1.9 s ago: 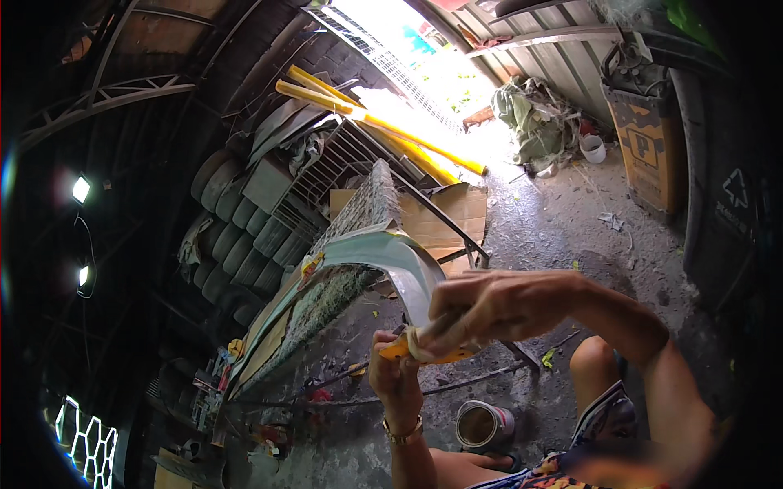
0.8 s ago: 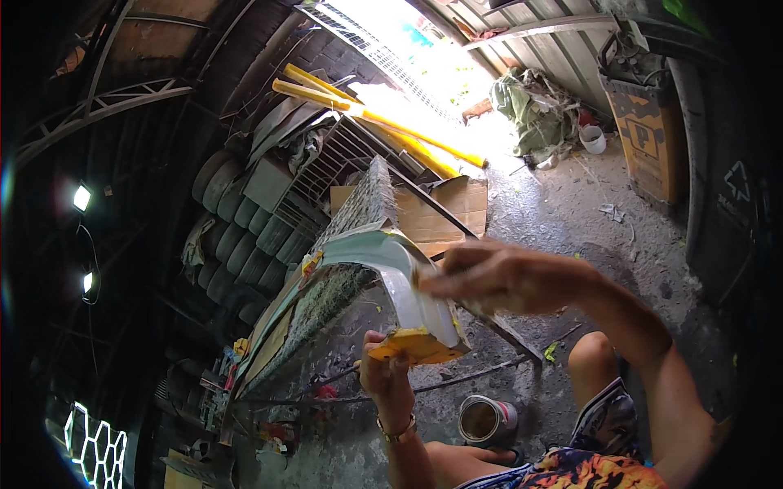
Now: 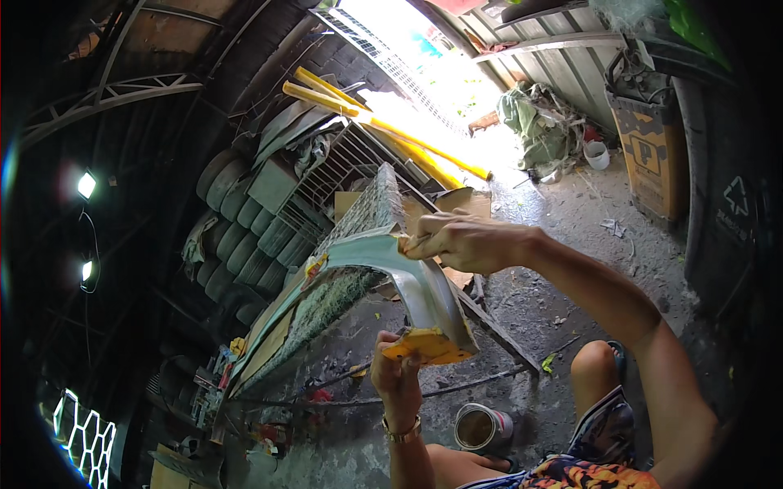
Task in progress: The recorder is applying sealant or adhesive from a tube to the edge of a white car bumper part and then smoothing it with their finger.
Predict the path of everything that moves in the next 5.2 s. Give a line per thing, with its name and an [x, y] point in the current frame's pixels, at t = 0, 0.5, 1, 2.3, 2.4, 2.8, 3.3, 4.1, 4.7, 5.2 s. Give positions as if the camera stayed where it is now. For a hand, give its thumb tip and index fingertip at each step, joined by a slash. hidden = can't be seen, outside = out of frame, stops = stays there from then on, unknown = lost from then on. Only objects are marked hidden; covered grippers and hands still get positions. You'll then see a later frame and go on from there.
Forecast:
small stained beige rag: [405, 244] [423, 273] [420, 254] [455, 331] [475, 349] [469, 286] [445, 355] [462, 318] [464, 316] [470, 319]
left hand: [415, 351]/[410, 346] [415, 349]/[404, 349] [409, 351]/[400, 351] [407, 351]/[397, 344] [403, 356]/[394, 348] [369, 364]/[366, 339] [364, 368]/[365, 344] [365, 367]/[367, 344] [372, 369]/[368, 342] [392, 364]/[389, 334]
right hand: [433, 256]/[407, 255] [459, 287]/[415, 281] [447, 275]/[417, 271] [487, 352]/[477, 348] [516, 368]/[479, 375] [482, 300]/[456, 291] [481, 358]/[463, 371] [479, 355]/[460, 320] stops

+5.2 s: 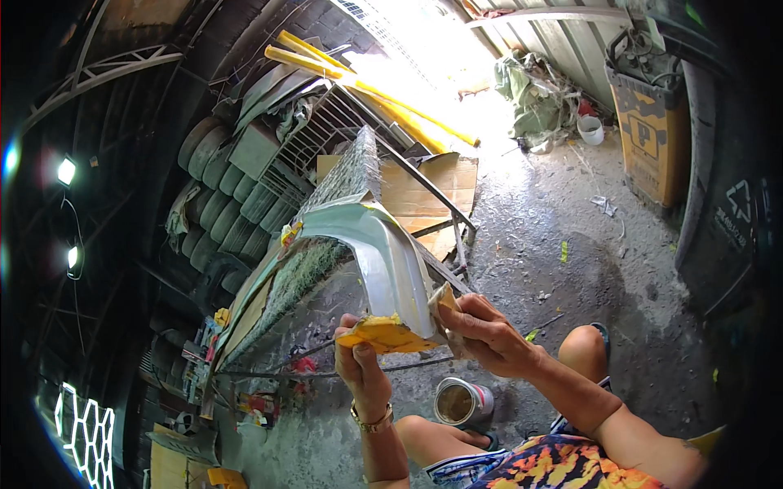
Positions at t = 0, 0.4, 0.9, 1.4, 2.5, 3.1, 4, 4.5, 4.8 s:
small stained beige rag: [444, 301] [485, 266] [481, 290] hidden hidden [457, 329] hidden hidden hidden
left hand: [357, 348]/[356, 313] [370, 344]/[365, 313] [378, 336]/[385, 326] [375, 339]/[383, 331] [363, 343]/[365, 311] [353, 344]/[359, 328] [358, 347]/[351, 313] [362, 344]/[363, 312] [402, 330]/[396, 321]
right hand: [457, 336]/[434, 308] [487, 291]/[481, 281] [454, 316]/[434, 303] [453, 315]/[433, 308] [462, 344]/[438, 316] [452, 338]/[432, 301] [453, 318]/[428, 318] [445, 283]/[407, 273] [461, 277]/[433, 275]

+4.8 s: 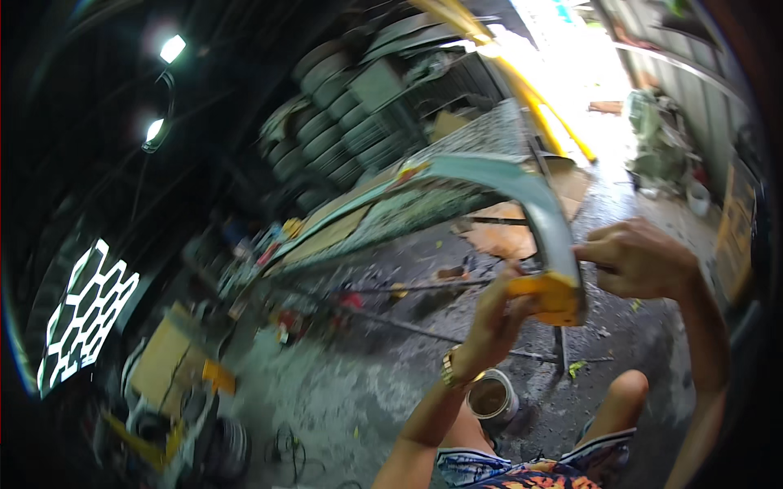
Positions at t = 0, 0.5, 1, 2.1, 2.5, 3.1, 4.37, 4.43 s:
small stained beige rag: hidden [630, 359] [593, 318] [565, 346] [546, 365] [522, 387] [502, 402] [502, 402]
left hand: [536, 298]/[532, 288] [508, 294]/[505, 285] [474, 352]/[477, 345] [512, 368]/[513, 363] [493, 345]/[483, 354] [461, 342]/[453, 351] [487, 362]/[478, 369] [494, 366]/[485, 371]
right hand: [603, 269]/[578, 257] [630, 408]/[608, 395] [579, 312]/[577, 303] [562, 351]/[560, 342] [560, 367]/[565, 363] [520, 391]/[520, 381] [519, 399]/[518, 394] [520, 396]/[518, 390]

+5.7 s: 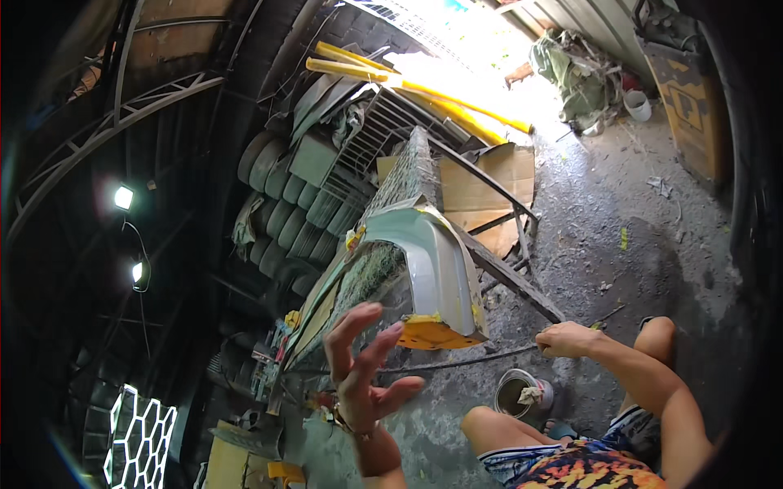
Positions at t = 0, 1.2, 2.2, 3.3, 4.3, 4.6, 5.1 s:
left hand: [412, 374]/[377, 328] [414, 357]/[373, 319] [466, 378]/[453, 367] [428, 325]/[407, 307] stops
right hand: [545, 355]/[543, 350] [526, 350]/[530, 349] [543, 372]/[534, 364] [432, 337]/[422, 325] [459, 354]/[422, 321] stops

